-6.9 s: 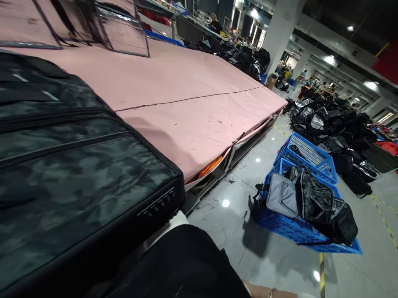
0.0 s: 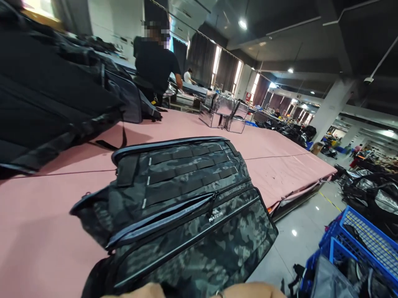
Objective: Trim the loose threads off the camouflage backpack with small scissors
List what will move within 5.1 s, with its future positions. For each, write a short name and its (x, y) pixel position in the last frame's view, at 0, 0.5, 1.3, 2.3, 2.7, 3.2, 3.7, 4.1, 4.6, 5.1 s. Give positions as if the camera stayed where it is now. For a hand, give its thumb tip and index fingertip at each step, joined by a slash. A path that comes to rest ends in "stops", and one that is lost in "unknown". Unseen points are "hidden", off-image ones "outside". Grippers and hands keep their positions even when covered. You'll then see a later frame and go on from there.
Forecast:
camouflage backpack: hidden hidden (206, 218) (203, 216) (198, 215) (199, 214) stops
small scissors with red ribbon: hidden (178, 233) (173, 206) (158, 219) (153, 217) (148, 217) (144, 218) (149, 216) (150, 216) (147, 217)

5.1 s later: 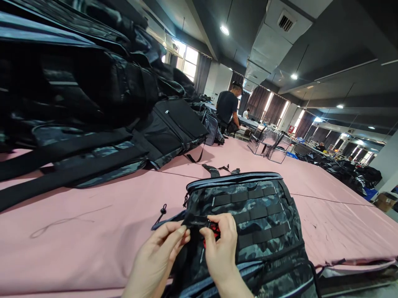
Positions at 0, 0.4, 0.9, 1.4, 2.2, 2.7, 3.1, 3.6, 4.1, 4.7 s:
camouflage backpack: (244, 238) (243, 238) (243, 238) (243, 238) (244, 239) (241, 240) (243, 240) (234, 237) (226, 241) (227, 240)
small scissors with red ribbon: (207, 224) (207, 225) (204, 226) (213, 216) (215, 218) (217, 217) (213, 217) (207, 220) (175, 215) (177, 212)
left hand: (190, 231)/(184, 229) (186, 229)/(180, 231) (187, 229)/(180, 232) (178, 228)/(169, 228) (187, 247)/(186, 240) (171, 225)/(173, 221) (178, 217)/(179, 222) (176, 219)/(177, 226) (170, 222)/(174, 227) (168, 221)/(177, 218)
right hand: (208, 227)/(207, 223) (209, 230)/(206, 224) (207, 230)/(203, 229) (197, 224)/(201, 212) (203, 218)/(201, 229) (205, 222)/(211, 228) (202, 221)/(205, 224) (201, 222)/(205, 219) (174, 224)/(179, 216) (181, 215)/(184, 211)

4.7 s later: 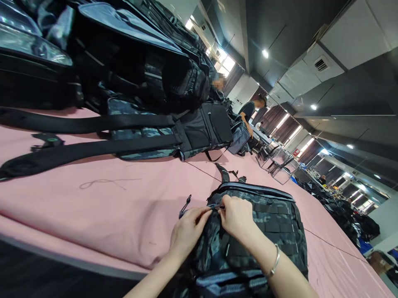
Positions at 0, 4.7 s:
camouflage backpack: (254, 246) (278, 237)
small scissors with red ribbon: (219, 207) (308, 272)
left hand: (209, 212)/(210, 212) (281, 193)/(275, 181)
right hand: (222, 210)/(223, 207) (309, 281)/(313, 283)

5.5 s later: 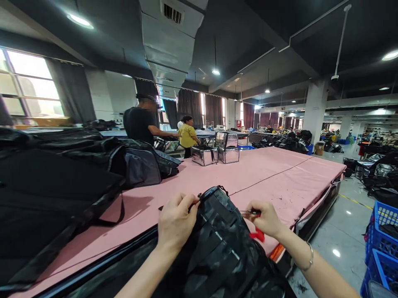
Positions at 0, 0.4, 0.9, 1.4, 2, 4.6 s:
camouflage backpack: (205, 257) (203, 255) (204, 255) (207, 256) (204, 257) (175, 267)
small scissors with red ribbon: (223, 200) (213, 182) (214, 184) (218, 184) (215, 185) outside
left hand: (195, 200)/(196, 205) (189, 201)/(193, 208) (193, 199)/(192, 205) (200, 195)/(199, 203) (203, 189)/(200, 197) unknown

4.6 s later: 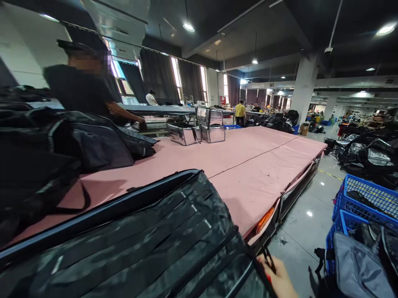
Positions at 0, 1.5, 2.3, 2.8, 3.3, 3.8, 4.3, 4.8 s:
camouflage backpack: (155, 248) (145, 261) (123, 284) outside outside outside outside outside
small scissors with red ribbon: (269, 261) hidden hidden (150, 277) (154, 259) outside (144, 292) outside

